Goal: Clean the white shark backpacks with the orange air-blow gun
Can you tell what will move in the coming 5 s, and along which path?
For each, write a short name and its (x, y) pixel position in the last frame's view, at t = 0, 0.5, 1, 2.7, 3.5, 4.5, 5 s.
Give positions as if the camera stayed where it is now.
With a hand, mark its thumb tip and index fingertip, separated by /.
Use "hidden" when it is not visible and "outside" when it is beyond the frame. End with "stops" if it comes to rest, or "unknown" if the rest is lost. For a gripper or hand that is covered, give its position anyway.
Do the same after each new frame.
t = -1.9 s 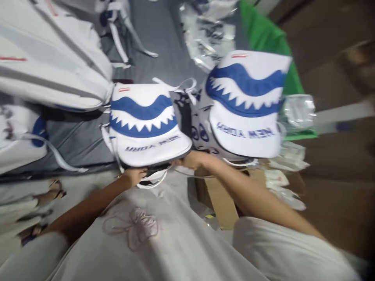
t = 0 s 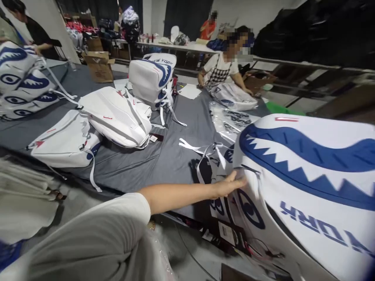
orange air-blow gun: hidden hidden hidden (170, 142) (140, 145) (160, 150) (176, 155)
white shark backpack: (305, 191) (243, 167) stops
white shark backpack: (117, 116) (117, 116) (114, 124) (131, 149) (131, 149) (117, 143) (138, 148)
left hand: (242, 177)/(231, 168) (158, 152)/(154, 139) (140, 166)/(145, 163) (116, 150)/(119, 151) (111, 150)/(118, 156) (129, 173)/(132, 161) (145, 164)/(147, 164)

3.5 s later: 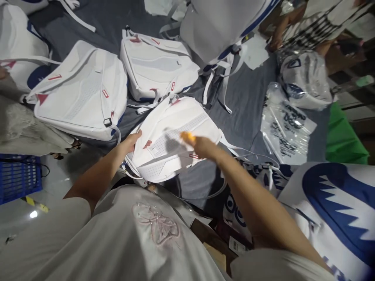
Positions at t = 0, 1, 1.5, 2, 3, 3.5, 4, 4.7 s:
orange air-blow gun: (188, 138) (233, 170) (248, 177) (199, 211) (194, 199) (192, 194) (184, 202) (173, 214)
white shark backpack: (173, 139) (173, 144) (191, 148) (187, 145) (195, 143) stops
left hand: (142, 130)/(147, 137) (169, 173)/(174, 157) (187, 163)/(186, 160) (154, 150)/(153, 147) (153, 141)/(167, 149) (155, 141)/(169, 150) (158, 142)/(171, 152) (161, 184)/(159, 185)
right hand: (190, 136)/(193, 144) (223, 171)/(229, 185) (235, 185)/(233, 188) (199, 216)/(200, 216) (198, 199)/(182, 200) (190, 195)/(184, 195) unknown

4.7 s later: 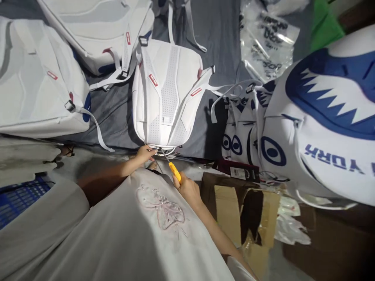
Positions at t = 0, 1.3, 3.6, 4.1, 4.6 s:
orange air-blow gun: (175, 172) (179, 159) hidden hidden hidden
white shark backpack: (167, 95) (167, 98) (200, 118) (176, 104) (166, 102)
left hand: (157, 152)/(156, 154) (158, 162)/(159, 151) (216, 126)/(202, 122) (198, 78)/(181, 95) (170, 74)/(162, 91)
right hand: (174, 176)/(177, 177) (179, 163)/(176, 166) unknown

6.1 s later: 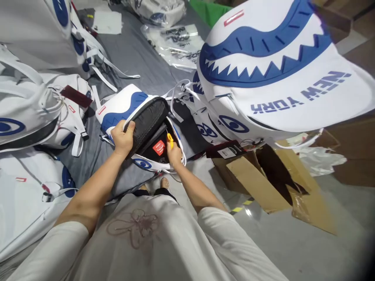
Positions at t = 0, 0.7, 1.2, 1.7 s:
orange air-blow gun: (170, 140) (167, 131) (171, 136) hidden
white shark backpack: (141, 129) (136, 128) (136, 132) (138, 139)
left hand: (133, 119)/(128, 131) (157, 152)/(157, 154) (163, 169)/(160, 168) (152, 179)/(155, 178)
right hand: (159, 148)/(164, 147) (163, 133)/(174, 135) (170, 138)/(181, 132) unknown

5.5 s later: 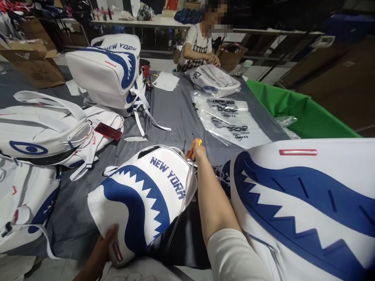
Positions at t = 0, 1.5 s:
white shark backpack: (144, 199) (166, 169)
left hand: (120, 226)/(115, 220) (165, 121)/(165, 122)
right hand: (194, 139)/(191, 144) (194, 150)/(192, 149)

